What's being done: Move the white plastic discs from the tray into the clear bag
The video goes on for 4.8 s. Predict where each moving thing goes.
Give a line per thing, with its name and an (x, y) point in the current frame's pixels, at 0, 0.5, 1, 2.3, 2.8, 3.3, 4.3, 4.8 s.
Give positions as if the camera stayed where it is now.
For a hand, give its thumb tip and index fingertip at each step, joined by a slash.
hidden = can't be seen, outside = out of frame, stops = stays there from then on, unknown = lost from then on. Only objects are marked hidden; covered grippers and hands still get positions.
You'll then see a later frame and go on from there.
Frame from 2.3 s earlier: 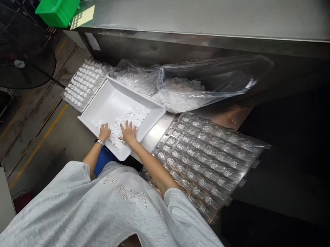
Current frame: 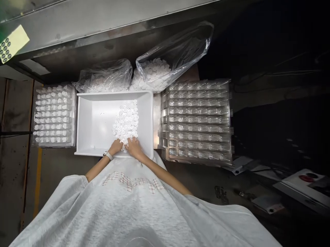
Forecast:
handful of white plastic discs: (124, 142) (124, 144) (126, 144) (162, 65) hidden hidden hidden hidden
handful of white plastic discs: hidden hidden hidden hidden hidden (130, 147) (146, 115) hidden
left hand: (122, 143)/(121, 144) (121, 142)/(118, 142) (126, 141)/(128, 141) (161, 53)/(162, 55) (106, 122)/(103, 121) unknown
right hand: (126, 146)/(128, 141) (123, 147)/(128, 140) (125, 142)/(125, 140) (165, 48)/(160, 55) (131, 121)/(132, 113) (127, 139)/(128, 137) (142, 116)/(141, 112) unknown

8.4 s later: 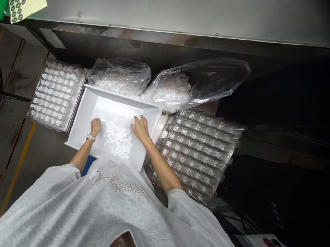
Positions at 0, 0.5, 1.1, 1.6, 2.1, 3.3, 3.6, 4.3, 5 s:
left hand: (99, 121)/(99, 119) (117, 142)/(118, 136) (108, 141)/(109, 136) (112, 147)/(111, 144) (115, 147)/(114, 139) (120, 146)/(121, 148) (119, 142)/(124, 145) (191, 65)/(197, 68) (113, 136)/(114, 130)
right hand: (132, 125)/(135, 117) (123, 131)/(121, 127) (126, 136)/(124, 134) (120, 135)/(118, 133) (131, 129)/(132, 125) (119, 146)/(120, 146) (118, 146)/(117, 143) unknown

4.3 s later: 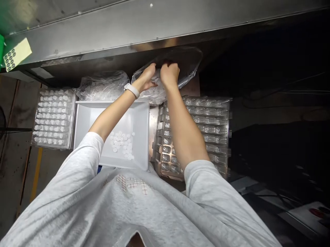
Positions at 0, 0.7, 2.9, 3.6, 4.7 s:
handful of white plastic discs: hidden (117, 142) (158, 80) hidden hidden
left hand: (155, 63)/(162, 64) (114, 142)/(114, 136) unknown

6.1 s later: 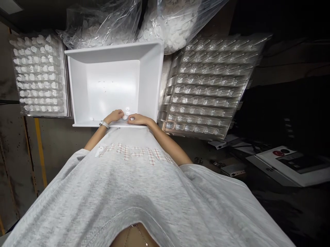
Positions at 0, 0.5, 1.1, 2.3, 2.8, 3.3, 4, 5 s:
handful of white plastic discs: (126, 115) (132, 117) (133, 113) (130, 111) (132, 116) (135, 120) (140, 117) (138, 103)
left hand: (123, 115)/(122, 116) (128, 120)/(126, 118) (130, 114)/(130, 110) (125, 104)/(126, 106) unknown
right hand: (128, 123)/(128, 123) (132, 115)/(131, 117) (132, 120)/(130, 121) (132, 122)/(131, 122) unknown

